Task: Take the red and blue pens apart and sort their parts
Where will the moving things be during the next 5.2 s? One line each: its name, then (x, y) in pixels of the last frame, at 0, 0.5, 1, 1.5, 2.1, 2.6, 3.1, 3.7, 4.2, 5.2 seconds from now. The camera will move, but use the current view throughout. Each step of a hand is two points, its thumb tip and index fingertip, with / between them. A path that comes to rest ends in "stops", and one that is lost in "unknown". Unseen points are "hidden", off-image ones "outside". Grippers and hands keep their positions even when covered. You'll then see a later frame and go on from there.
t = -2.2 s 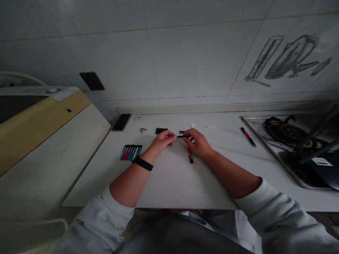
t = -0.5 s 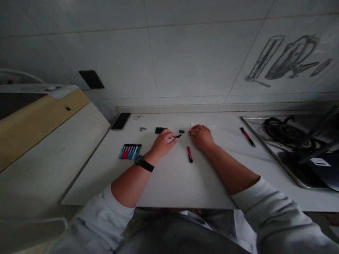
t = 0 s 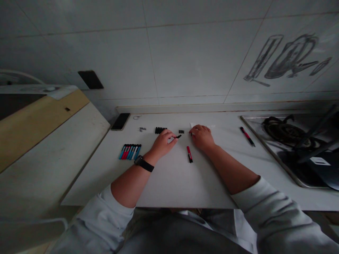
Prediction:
thin white ink refill: hidden hidden hidden hidden hidden (195, 136) (197, 136) (196, 139) (186, 135) (185, 134)
right hand: (194, 135)/(189, 133) (193, 135)/(189, 134) (189, 134)/(185, 134) (184, 134)/(184, 133) (183, 135)/(183, 134) (201, 130)/(198, 127) (202, 136)/(199, 136) (198, 140)/(195, 141) (191, 135)/(188, 137) (189, 130)/(186, 124)

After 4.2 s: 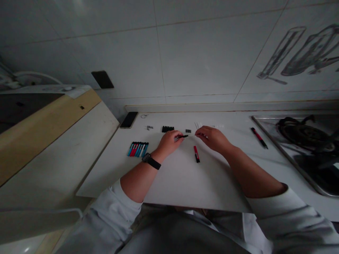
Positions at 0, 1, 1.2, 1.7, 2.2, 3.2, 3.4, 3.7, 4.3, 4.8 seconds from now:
red pen barrel: (197, 154) (197, 154) (197, 154) (198, 144) (203, 130) (195, 136) stops
thin white ink refill: (194, 135) (193, 133) (190, 126) (189, 125) (190, 129) hidden hidden hidden hidden hidden
right hand: (199, 135)/(195, 136) (197, 129)/(194, 124) (197, 133)/(200, 137) (195, 141)/(197, 144) (202, 131)/(199, 129) (194, 137)/(191, 136) stops

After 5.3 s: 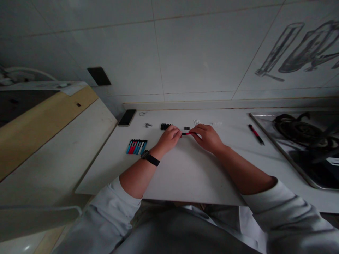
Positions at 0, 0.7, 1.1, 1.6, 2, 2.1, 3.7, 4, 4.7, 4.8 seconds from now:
red pen barrel: (191, 133) (194, 134) (195, 132) (201, 123) (209, 119) (212, 117) hidden hidden (251, 130) (252, 132)
black pen grip section: (184, 134) (183, 133) (184, 133) (192, 132) (205, 131) (211, 131) hidden hidden (257, 140) (258, 140)
left hand: (181, 132)/(181, 136) (181, 134)/(181, 134) (181, 133)/(181, 133) (188, 140)/(187, 138) (186, 137)/(186, 138) stops
right hand: (192, 134)/(189, 133) (192, 134)/(190, 136) (195, 133)/(194, 133) (199, 122)/(199, 122) (206, 118)/(209, 110) (210, 116)/(211, 108) unknown

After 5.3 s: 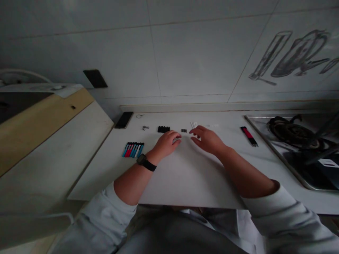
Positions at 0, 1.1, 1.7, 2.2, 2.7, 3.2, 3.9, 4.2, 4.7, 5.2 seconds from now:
blue pen barrel: (140, 150) (151, 152) (175, 150) (181, 138) (174, 132) (178, 140) (178, 140) (178, 137) (178, 139) (180, 140)
left hand: (180, 140)/(181, 139) (151, 150)/(148, 149) (173, 154)/(174, 153) (181, 140)/(180, 135) (175, 130)/(171, 131) (180, 137)/(176, 138) (180, 138)/(177, 137) (179, 136)/(177, 135) (182, 141)/(181, 139) (182, 143)/(182, 141)
right hand: (193, 137)/(190, 134) (186, 147)/(184, 146) (182, 148)/(180, 146) (184, 145)/(181, 143) (184, 144)/(182, 145) (196, 132)/(194, 133) (220, 126)/(218, 125) (217, 121)/(216, 119) (190, 132)/(189, 132) (186, 137)/(185, 135)

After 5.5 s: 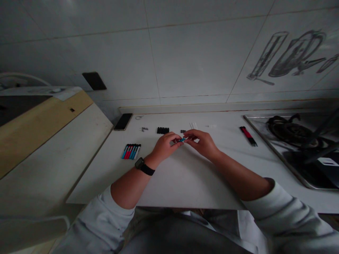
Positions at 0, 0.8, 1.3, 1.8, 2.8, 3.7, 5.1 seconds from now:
blue pen barrel: (180, 141) (190, 138) (190, 145) (191, 152) stops
black pen grip section: (168, 131) (168, 131) (168, 131) (168, 131) (170, 130) (183, 136) (183, 139)
small silver pen tip: hidden hidden (142, 129) (161, 133) hidden (176, 137) (178, 139)
left hand: (183, 143)/(182, 142) (156, 125)/(154, 119) (143, 132)/(143, 128) (162, 135)/(162, 135) (172, 143)/(175, 143) (176, 138)/(174, 137) (178, 140)/(177, 140)
right hand: (184, 140)/(183, 136) (189, 139)/(187, 137) (191, 151)/(188, 152) (187, 145)/(186, 144) (175, 132)/(170, 130) (185, 138)/(183, 135) (184, 141)/(182, 138)

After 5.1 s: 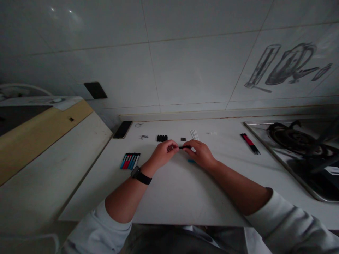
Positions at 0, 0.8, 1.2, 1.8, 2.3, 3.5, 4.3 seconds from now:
right hand: (184, 150)/(183, 147) (185, 150)/(184, 145) (186, 149)/(184, 147) (186, 150)/(185, 148) (185, 150)/(183, 145) (189, 144)/(186, 144) (186, 144)/(187, 144)

